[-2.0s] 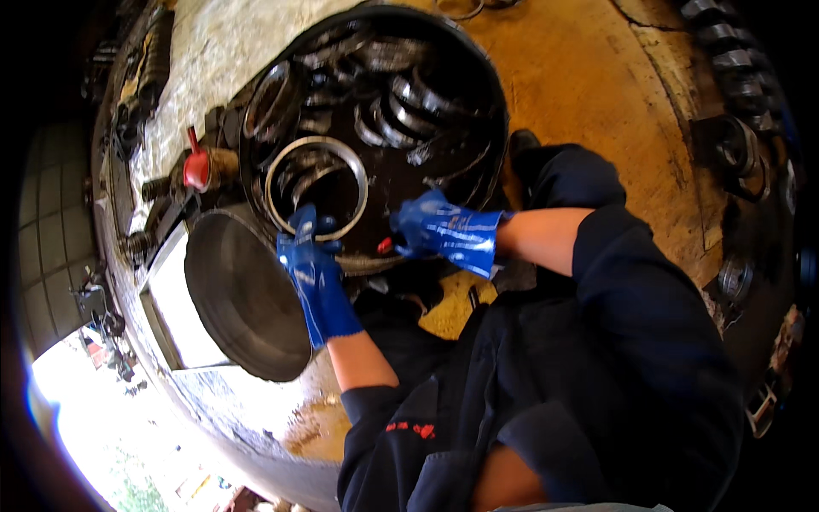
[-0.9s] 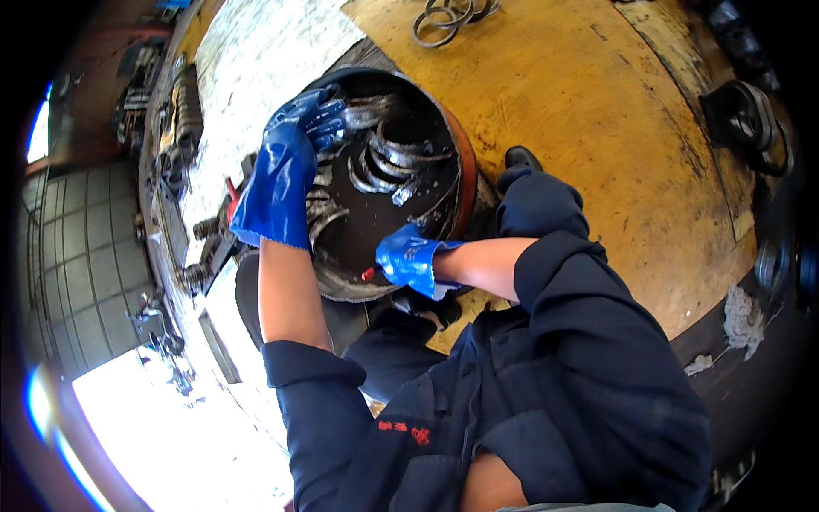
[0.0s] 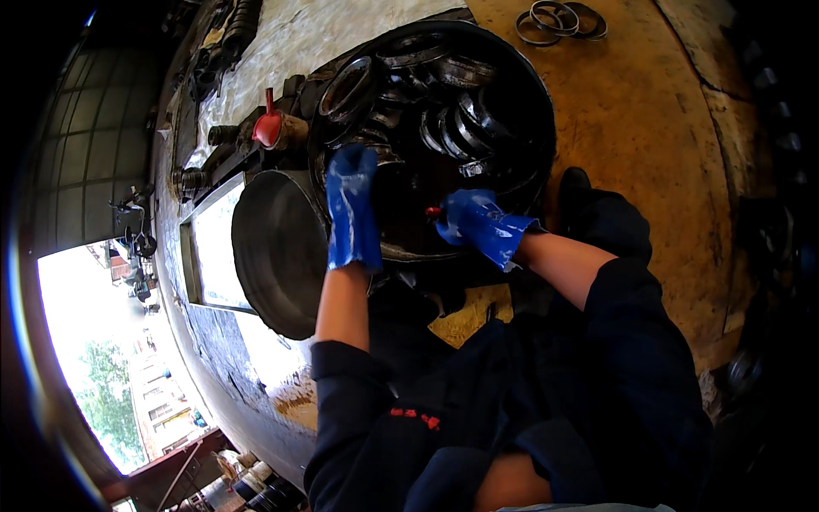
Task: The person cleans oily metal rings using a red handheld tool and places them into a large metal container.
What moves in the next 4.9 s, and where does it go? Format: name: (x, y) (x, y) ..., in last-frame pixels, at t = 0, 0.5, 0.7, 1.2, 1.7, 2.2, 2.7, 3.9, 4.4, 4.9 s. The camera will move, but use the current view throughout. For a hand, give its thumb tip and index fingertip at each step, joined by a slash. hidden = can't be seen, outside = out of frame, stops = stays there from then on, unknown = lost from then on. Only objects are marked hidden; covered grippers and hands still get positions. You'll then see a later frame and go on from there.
red-handled brush: (435, 211) (438, 222) (427, 218) (439, 194) (451, 168) (440, 165) (450, 168) (471, 231) (436, 196) (443, 208)
oily metal ring: (347, 87) (372, 76) (336, 80) (385, 184) (417, 199) (421, 208) (421, 203) (426, 208) (416, 203) (415, 207)
left hand: (382, 148)/(377, 145) (373, 86)/(359, 88) (331, 76)/(326, 78) (350, 170)/(358, 166) (408, 195)/(417, 197) (405, 190)/(433, 197) (389, 191)/(423, 193) (389, 193)/(405, 182) (382, 193)/(397, 182) (382, 192)/(396, 183)
right hand: (453, 220)/(460, 219) (446, 230)/(455, 228) (448, 224)/(453, 226) (445, 211)/(454, 207) (437, 189)/(444, 189) (429, 177)/(436, 179) (442, 170)/(460, 168) (469, 229)/(466, 222) (430, 202)/(425, 198) (438, 216)/(431, 211)

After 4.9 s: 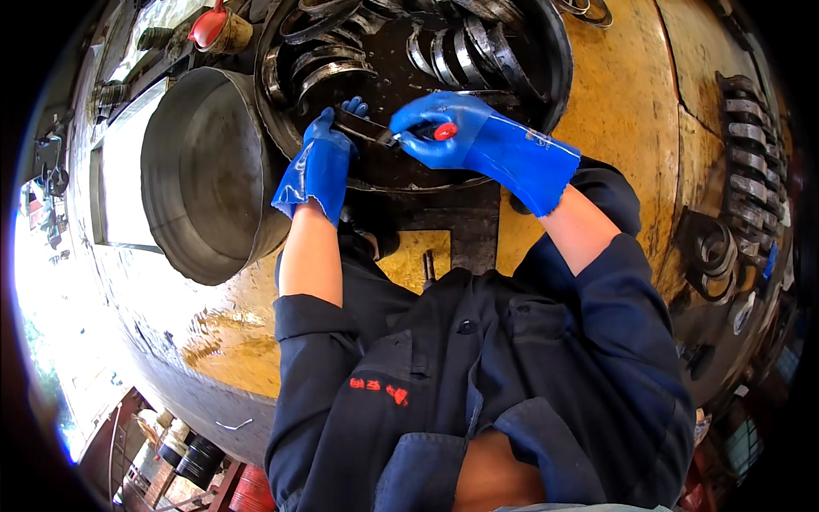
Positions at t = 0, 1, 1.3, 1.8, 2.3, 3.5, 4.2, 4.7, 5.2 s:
red-handled brush: (420, 133) (428, 115) (428, 87) (474, 77) (423, 91) (405, 74) (429, 97) (381, 94) (465, 73)
oily metal ring: (365, 131) (380, 115) (383, 131) (366, 108) (364, 99) (349, 113) (344, 103) (328, 121) (346, 96)
left hand: (326, 109)/(344, 100) (355, 93)/(378, 107) (361, 98)/(380, 116) (281, 96)/(333, 107) (275, 93)/(323, 112) (358, 132)/(345, 117) (326, 124)/(315, 117) (348, 129)/(341, 119) (332, 118)/(318, 114)
right hand: (412, 143)/(404, 134) (414, 117)/(407, 109) (404, 105)/(408, 108) (463, 60)/(443, 74) (402, 114)/(413, 117) (383, 94)/(385, 98) (412, 108)/(419, 108) (375, 99)/(372, 96) (448, 82)/(438, 70)

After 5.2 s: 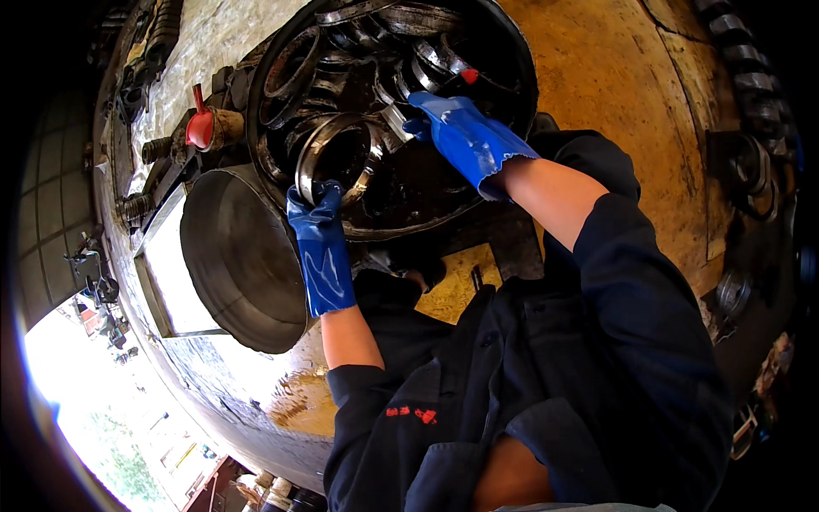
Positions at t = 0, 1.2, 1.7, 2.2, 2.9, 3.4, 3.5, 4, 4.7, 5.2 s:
red-handled brush: (433, 99) (392, 163) (412, 91) (422, 92) (406, 87) (419, 106) (416, 123) (384, 139) (389, 161) (384, 158)
oily metal ring: (339, 160) (369, 179) (358, 151) (335, 160) (341, 155) (342, 170) (346, 164) (354, 173) stops
left hand: (334, 184)/(321, 185) (358, 184)/(343, 167) (360, 177)/(341, 170) (336, 186)/(323, 182) (351, 181)/(335, 171) (353, 177)/(332, 178) (352, 177)/(332, 178) (364, 178)/(349, 179) (359, 176)/(345, 174) (365, 178)/(350, 170)
right hand: (420, 115)/(408, 106) (393, 163)/(394, 145) (375, 122)/(376, 124) (410, 135)/(405, 129) (378, 110)/(375, 118) (404, 114)/(407, 125) (406, 139)/(412, 139) (388, 157)/(394, 151) (385, 167)/(381, 149) (391, 161)/(390, 150)

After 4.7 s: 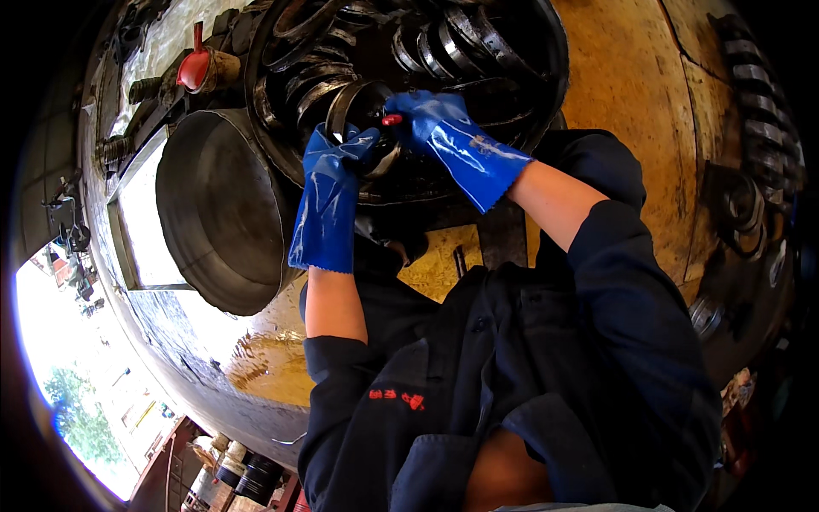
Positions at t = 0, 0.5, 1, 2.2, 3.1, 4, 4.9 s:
red-handled brush: (394, 123) (389, 120) (390, 124) (397, 159) (399, 107) (415, 85) (439, 91)
oily metal ring: (363, 129) (361, 134) (364, 134) (356, 135) (371, 125) (376, 148) (388, 132)
left hand: (362, 134)/(346, 129) (368, 136)/(352, 126) (368, 134)/(351, 124) (364, 133)/(346, 126) (370, 131)/(353, 122) (363, 154)/(365, 138) (353, 117)/(366, 117)
right hand: (390, 129)/(388, 109) (396, 124)/(396, 112) (391, 119)/(375, 97) (388, 125)/(365, 103) (395, 111)/(394, 97) (403, 110)/(416, 113) (415, 125)/(406, 126)

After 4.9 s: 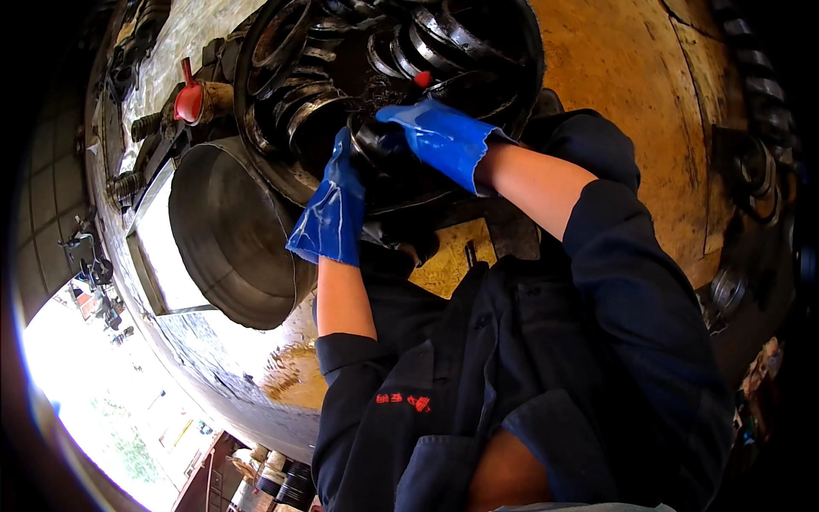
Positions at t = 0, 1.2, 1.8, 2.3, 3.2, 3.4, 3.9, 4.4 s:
red-handled brush: (412, 95) (391, 92) (379, 146) (405, 103) (387, 108) (381, 160) (393, 117) (374, 106)
oily metal ring: (375, 141) (364, 152) (362, 162) (361, 159) (331, 164) (344, 151) (353, 141) (355, 138)
left hand: (337, 132)/(352, 129) (359, 160)/(356, 157) (336, 143)/(345, 145) (347, 165)/(335, 175) (302, 174)/(304, 184) (315, 161)/(313, 174) (334, 147)/(317, 160) (335, 141)/(324, 152)
right hand: (393, 133)/(386, 135) (371, 109)/(379, 117) (372, 170)/(381, 172) (398, 140)/(388, 143) (375, 129)/(376, 119) (350, 145)/(320, 131) (385, 162)/(380, 161) (375, 121)/(380, 114)

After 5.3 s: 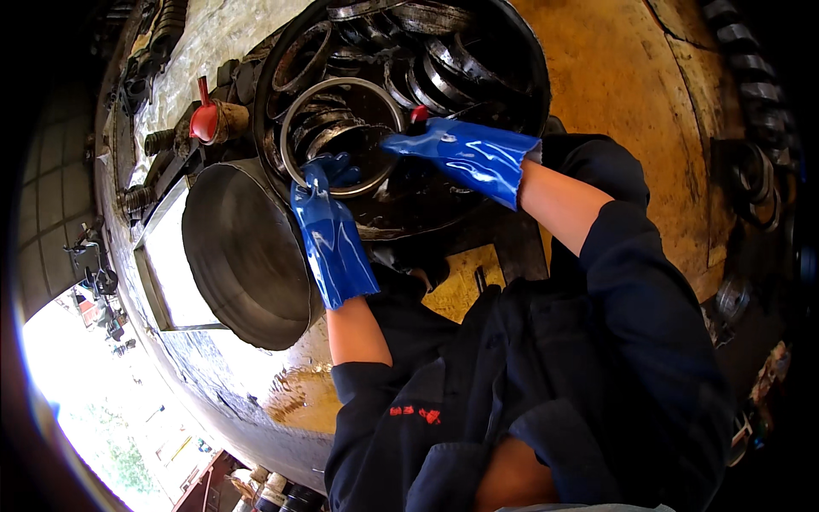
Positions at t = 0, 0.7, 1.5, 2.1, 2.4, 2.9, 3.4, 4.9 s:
red-handled brush: (416, 123) (392, 169) (389, 159) (393, 159) (385, 176) (404, 142) (391, 163) (389, 187)
oily metal ring: (343, 137) (371, 180) (367, 177) (366, 173) (366, 181) (366, 175) (366, 170) (363, 176)
left hand: (315, 165)/(327, 160) (370, 182)/(356, 160) (361, 165)/(349, 156) (366, 164)/(352, 156) (364, 167)/(351, 159) (363, 165)/(350, 157) stops
right hand: (392, 143)/(406, 150) (396, 168)/(397, 152) (385, 169)/(382, 154) (387, 186)/(390, 176) (391, 181)/(373, 157) (389, 162)/(399, 162) (387, 186)/(391, 172) (393, 161)/(356, 148)

